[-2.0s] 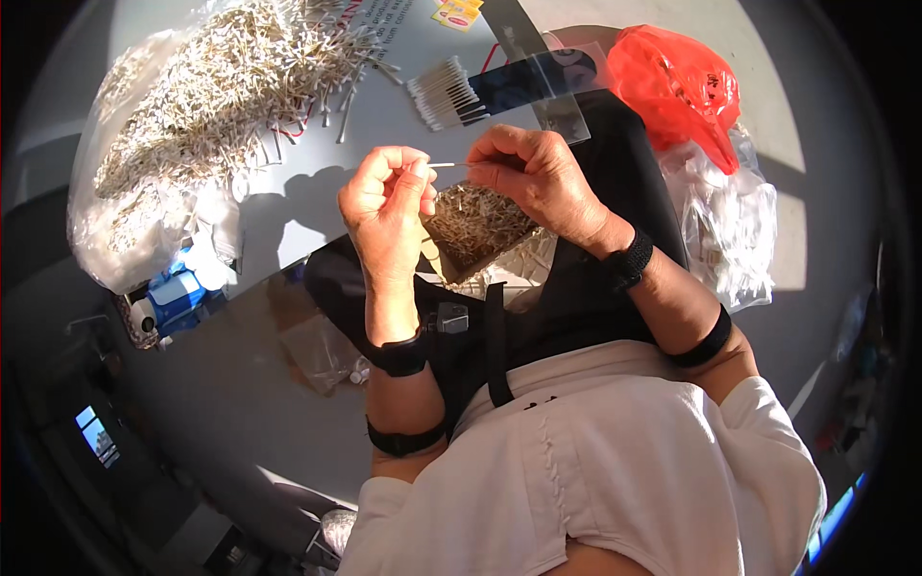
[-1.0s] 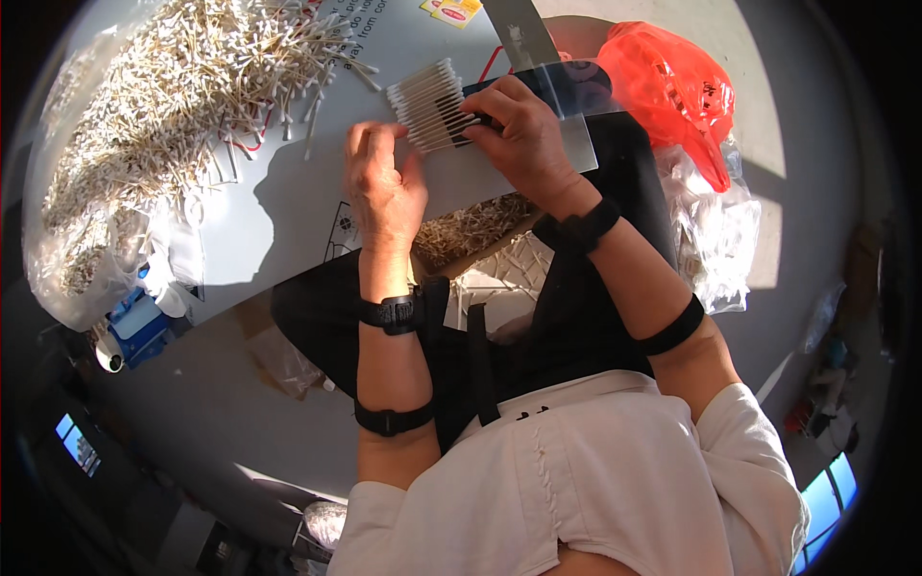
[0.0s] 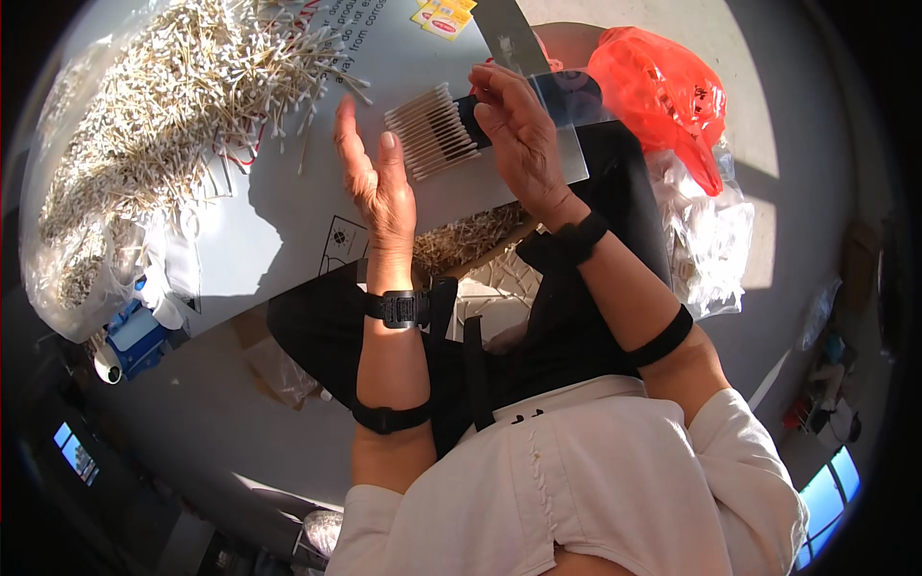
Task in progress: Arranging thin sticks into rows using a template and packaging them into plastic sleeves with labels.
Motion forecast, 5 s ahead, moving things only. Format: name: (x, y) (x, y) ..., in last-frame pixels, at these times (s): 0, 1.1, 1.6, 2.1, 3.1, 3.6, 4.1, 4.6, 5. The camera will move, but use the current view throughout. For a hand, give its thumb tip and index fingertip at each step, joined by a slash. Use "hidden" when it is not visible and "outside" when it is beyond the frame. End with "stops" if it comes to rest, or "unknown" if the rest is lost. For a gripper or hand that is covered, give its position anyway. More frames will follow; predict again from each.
row of cotton swabs: (431, 131) (441, 127) (442, 126) (443, 127) (444, 129) (446, 131) (447, 131) (451, 139) (455, 142)
left hand: (405, 129)/(354, 95) (478, 187)/(422, 117) unknown
right hand: (474, 108)/(476, 73) (497, 148)/(494, 143) (490, 155)/(489, 149) (485, 146)/(484, 144) (479, 132)/(478, 124) (475, 122)/(471, 116) (469, 108)/(467, 101) (465, 108)/(464, 101) (454, 76)/(446, 64)

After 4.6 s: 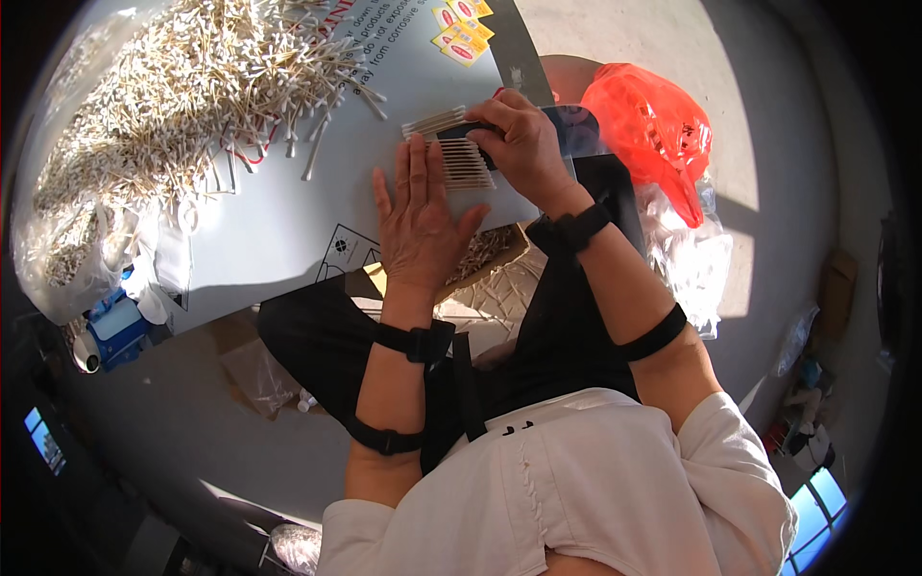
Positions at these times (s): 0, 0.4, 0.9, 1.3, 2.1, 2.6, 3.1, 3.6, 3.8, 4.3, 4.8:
row of cotton swabs: (455, 160) (459, 163) (447, 166) (454, 162) (498, 138) (495, 138) (488, 146) (490, 147) (490, 147) (498, 144) (504, 142)
small bunch of cotton swabs: (436, 120) (433, 107) (435, 99) stops
left hand: (479, 209)/(431, 143) (473, 206)/(433, 142) (442, 166)/(404, 125) (441, 145)/(427, 118) (482, 135)/(461, 95) (482, 129)/(462, 92) (439, 148)/(443, 103) (440, 145)/(448, 114) (429, 126)/(432, 115) (509, 187)/(486, 119) (516, 183)/(488, 121)
right hand: (472, 132)/(472, 125) (465, 100)/(458, 88) (480, 150)/(475, 120) (475, 139)/(470, 110) (546, 98)/(535, 75) (524, 105)/(514, 83) (510, 112)/(502, 99) (506, 123)/(503, 116) (505, 120)/(502, 114) (520, 162)/(506, 113) (551, 126)/(558, 126)

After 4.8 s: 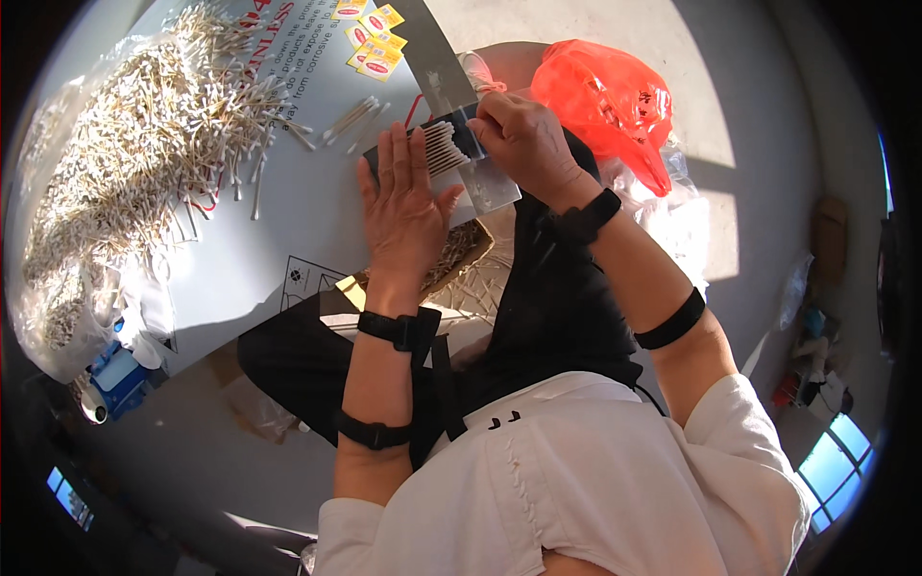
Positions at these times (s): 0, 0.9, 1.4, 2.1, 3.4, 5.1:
row of cotton swabs: (435, 148) (443, 134) (449, 142) (450, 143) (448, 140) (472, 131)
dark flat template strip: (460, 135) (460, 135) (460, 135) (460, 135) (474, 134) (483, 126)
clear plastic sleeve: (475, 130) (468, 122) (463, 130) (460, 133) (498, 124) (501, 121)
left hand: (455, 186)/(415, 131) (468, 158)/(414, 115) (469, 179)/(429, 130) (467, 180)/(444, 122) (436, 144)/(404, 114) (489, 162)/(437, 102)
right hand: (477, 123)/(485, 121) (469, 127)/(479, 124) (471, 129)/(483, 128) (471, 128)/(485, 126) (523, 76)/(529, 78) (498, 105)/(484, 113)

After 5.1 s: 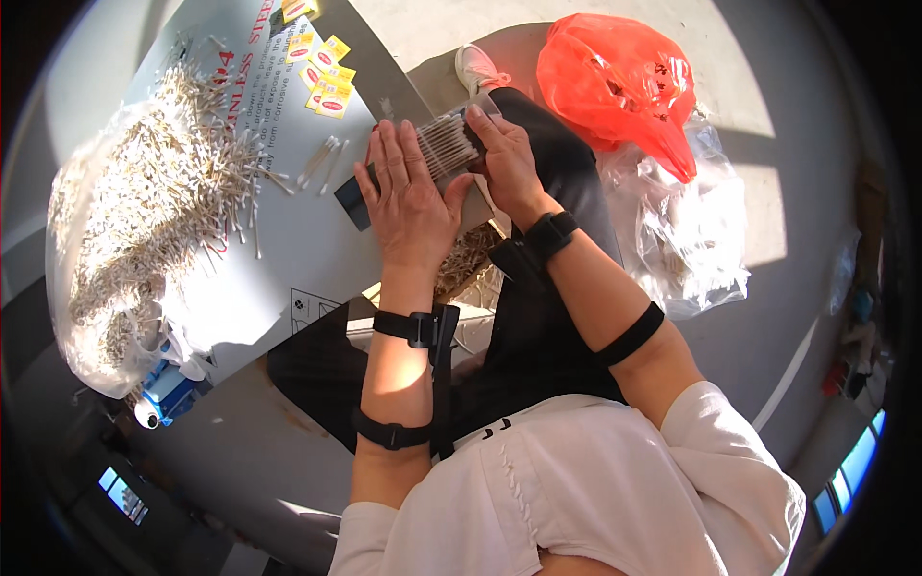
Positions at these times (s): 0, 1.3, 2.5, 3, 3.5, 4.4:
dark flat template strip: (436, 148) (403, 170) (420, 161) (426, 158) (426, 157) (417, 160)
yellow paper label: hidden (328, 101) (424, 160) (434, 149) stops
left hand: (469, 175)/(401, 124) (337, 114)/(316, 113) (402, 152)/(398, 158) (409, 144)/(410, 141) (408, 143)/(407, 132) (455, 174)/(381, 134)
right hand: (468, 112)/(455, 124) (459, 118)/(449, 131) (444, 125)/(440, 118) (449, 120)/(442, 121) (464, 107)/(451, 120) (458, 107)/(445, 121)

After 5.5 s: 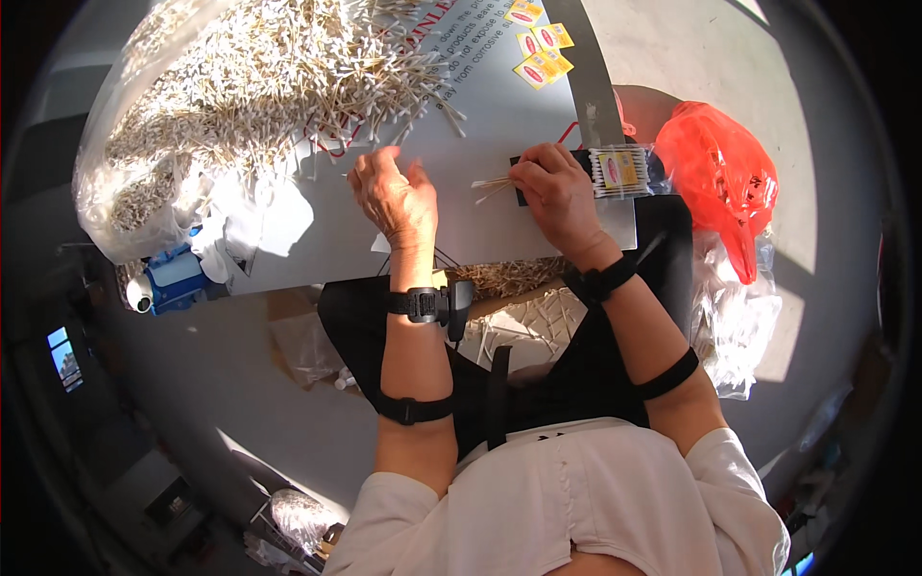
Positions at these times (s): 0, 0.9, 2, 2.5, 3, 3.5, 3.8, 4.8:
loose group of cotton swabs: hidden hidden hidden hidden (432, 86) (471, 120) (463, 122) (483, 139)
left hand: (412, 165)/(396, 151) (402, 145)/(399, 135) (431, 109)/(413, 102) (427, 116)/(430, 102) (416, 73)/(412, 67) (457, 142)/(455, 117) (434, 139)/(434, 111) (417, 137)/(412, 136)

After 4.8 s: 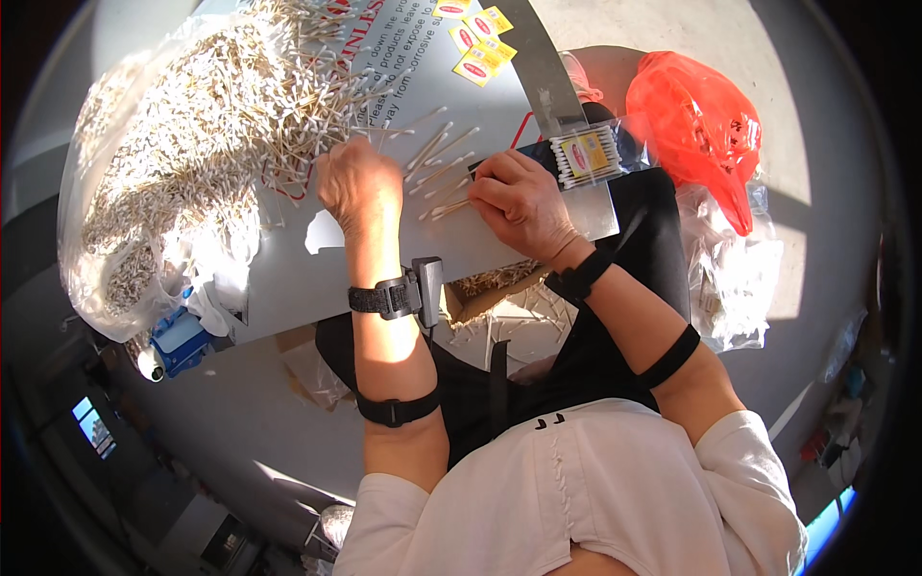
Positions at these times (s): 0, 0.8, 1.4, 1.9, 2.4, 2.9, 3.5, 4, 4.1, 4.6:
loose group of cotton swabs: (435, 150) (435, 150) (445, 152) (448, 152) (449, 157) (448, 161) (440, 174) (454, 166) stops
left hand: (371, 160)/(367, 160) (393, 111)/(392, 113) (434, 164)/(427, 153) (439, 160)/(431, 152) (426, 145)/(419, 140) (423, 150)/(423, 145) (381, 171)/(367, 143) (449, 200)/(442, 185) (462, 209)/(458, 195) (471, 223)/(472, 220)
right hand: (481, 199)/(484, 198) (480, 203)/(480, 195) (482, 200)/(485, 199) (482, 200)/(484, 199) (482, 199)/(486, 200) (484, 201)/(481, 194) (472, 130)/(463, 99) (497, 148)/(490, 129) (499, 156)/(493, 138) (501, 153)/(495, 140)

